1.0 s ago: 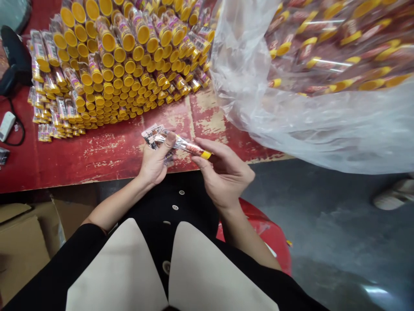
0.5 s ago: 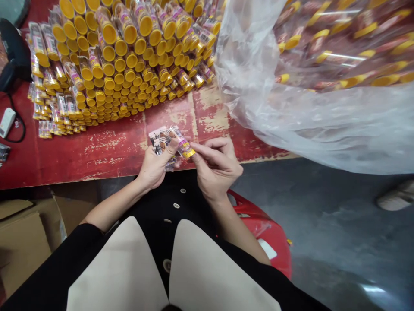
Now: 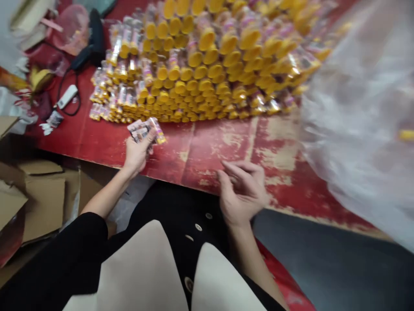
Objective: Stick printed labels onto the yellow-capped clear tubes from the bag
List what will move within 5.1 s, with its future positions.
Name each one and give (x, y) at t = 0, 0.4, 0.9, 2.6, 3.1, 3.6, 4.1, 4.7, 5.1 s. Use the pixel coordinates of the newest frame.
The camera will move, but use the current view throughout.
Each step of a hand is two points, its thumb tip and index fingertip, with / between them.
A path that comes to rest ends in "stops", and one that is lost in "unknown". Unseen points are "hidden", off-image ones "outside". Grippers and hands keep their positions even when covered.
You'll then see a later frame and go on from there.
bunch of printed labels: (138, 130) (96, 109) (137, 128) (242, 138) (225, 146) (224, 143) (233, 146) (233, 147) (238, 151)
yellow-capped clear tube: (157, 130) (111, 104) (156, 127) hidden hidden hidden hidden hidden hidden
yellow-capped clear tube: hidden hidden hidden outside (283, 170) (318, 178) (306, 184) (303, 191) (278, 172)
left hand: (158, 126)/(150, 131) (108, 97)/(109, 104) (158, 123)/(153, 128) (264, 127)/(266, 135) (264, 143)/(243, 146) (264, 138)/(237, 147) (273, 144)/(248, 154) (268, 146)/(249, 157) (286, 167)/(254, 162)
right hand: (217, 170)/(221, 160) (199, 166)/(203, 151) (168, 142)/(164, 135) (351, 124)/(350, 129) (270, 149)/(263, 149) (298, 178)/(324, 158) (286, 188)/(322, 178) (287, 196)/(320, 187) (271, 199)/(300, 173)

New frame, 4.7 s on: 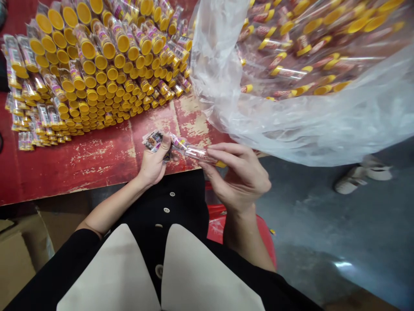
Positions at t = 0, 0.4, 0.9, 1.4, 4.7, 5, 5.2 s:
bunch of printed labels: (154, 141) (157, 143) (154, 151) (149, 156) (144, 136) stops
yellow-capped clear tube: (204, 156) (185, 150) (175, 150) (168, 150) hidden hidden hidden
left hand: (171, 133)/(170, 144) (184, 145)/(173, 147) (179, 157)/(171, 154) (173, 162)/(166, 157) (168, 123)/(159, 140) (169, 122)/(158, 138) (171, 121)/(159, 137)
right hand: (200, 163)/(207, 151) (192, 171)/(192, 146) (185, 161)/(184, 151) (177, 159)/(177, 152) (165, 134)/(176, 130) stops

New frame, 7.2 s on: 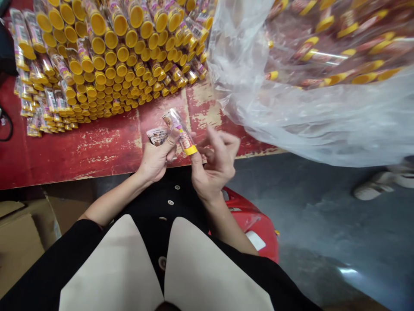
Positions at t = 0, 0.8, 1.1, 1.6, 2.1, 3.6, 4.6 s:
bunch of printed labels: (157, 136) (155, 148) (153, 145) (148, 143) (140, 137) (21, 122) (165, 122)
yellow-capped clear tube: (180, 132) (176, 130) (171, 132) (166, 137) (162, 136) (32, 135) hidden
left hand: (186, 125)/(174, 144) (188, 148)/(177, 143) (183, 143)/(174, 146) (172, 139)/(171, 136) (164, 129)/(157, 142) (39, 125)/(25, 120) (185, 119)/(181, 99)
right hand: (192, 151)/(200, 131) (185, 142)/(186, 135) (183, 144)/(183, 134) (179, 145)/(178, 138) (171, 147)/(176, 133) (182, 154)/(185, 149) (245, 63)/(246, 66)

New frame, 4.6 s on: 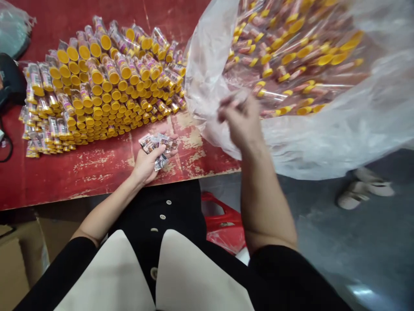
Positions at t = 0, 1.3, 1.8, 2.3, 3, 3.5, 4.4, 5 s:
bunch of printed labels: (154, 147) (154, 150) (148, 150) (143, 150) (145, 156) (145, 158) (149, 157) (154, 165)
yellow-capped clear tube: (237, 101) (193, 149) (192, 155) (181, 163) (181, 161) (178, 165) (183, 166) (175, 161)
left hand: (169, 145)/(166, 129) (174, 151)/(168, 149) (171, 142)/(160, 152) (163, 135)/(157, 146) (168, 144)/(161, 153) (167, 147)/(160, 157) (171, 147)/(162, 160) (178, 164)/(168, 167)
right hand: (212, 103)/(213, 105) (167, 155)/(174, 151) (169, 148)/(174, 144) (173, 165)/(172, 156) (182, 170)/(184, 159) (180, 175)/(183, 165) (185, 178)/(191, 166) (182, 172)/(184, 160)

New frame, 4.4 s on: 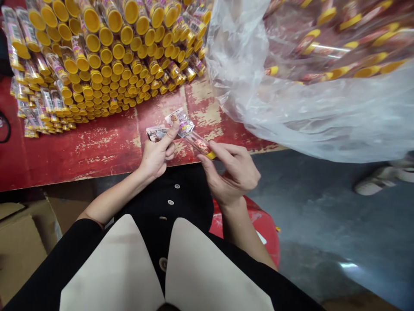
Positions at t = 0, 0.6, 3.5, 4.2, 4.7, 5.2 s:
bunch of printed labels: (157, 133) (164, 143) (165, 126) (160, 127) (147, 112) (147, 110)
yellow-capped clear tube: (199, 143) (189, 138) hidden hidden hidden hidden
yellow-capped clear tube: hidden hidden hidden (193, 125) (195, 106) (193, 103)
left hand: (186, 120)/(172, 137) (194, 140)/(180, 145) (166, 106)/(181, 103) (158, 104)/(170, 100) (168, 101)/(162, 107) (168, 91)/(163, 102)
right hand: (198, 158)/(209, 143) (196, 151)/(200, 136) unknown

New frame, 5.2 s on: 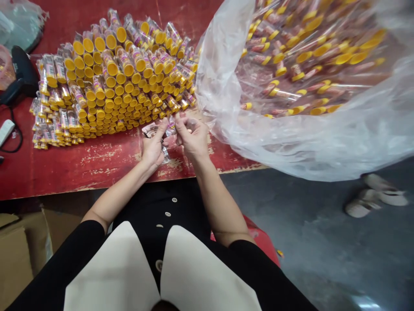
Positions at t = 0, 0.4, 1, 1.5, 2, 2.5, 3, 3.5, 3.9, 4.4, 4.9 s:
bunch of printed labels: (151, 130) (153, 135) (153, 140) (158, 142) (162, 147) (163, 152) (90, 156) (8, 134) (140, 156) (142, 149) (162, 148)
yellow-capped clear tube: (189, 128) (182, 140) (190, 150) (191, 144) (183, 143) (184, 147) (105, 145) hidden hidden hidden hidden
single printed label: hidden hidden hidden hidden hidden hidden (159, 161) (159, 161) (168, 151) (159, 147) (182, 156)
left hand: (169, 117)/(164, 125) (169, 122)/(168, 127) (167, 122)/(167, 133) (180, 132)/(174, 136) (187, 145)/(177, 143) (190, 155)/(178, 133) (103, 147)/(89, 134) (27, 124)/(25, 127) (153, 148)/(152, 154) (161, 142)/(154, 150) (183, 158)/(174, 140)
right hand: (173, 119)/(174, 128) (174, 128)/(176, 127) (181, 150)/(187, 139) (190, 152)/(194, 137) (189, 158)/(194, 142) (191, 158)/(194, 149) (161, 166)/(163, 153) (175, 156)/(175, 152) (168, 151)/(169, 152) unknown

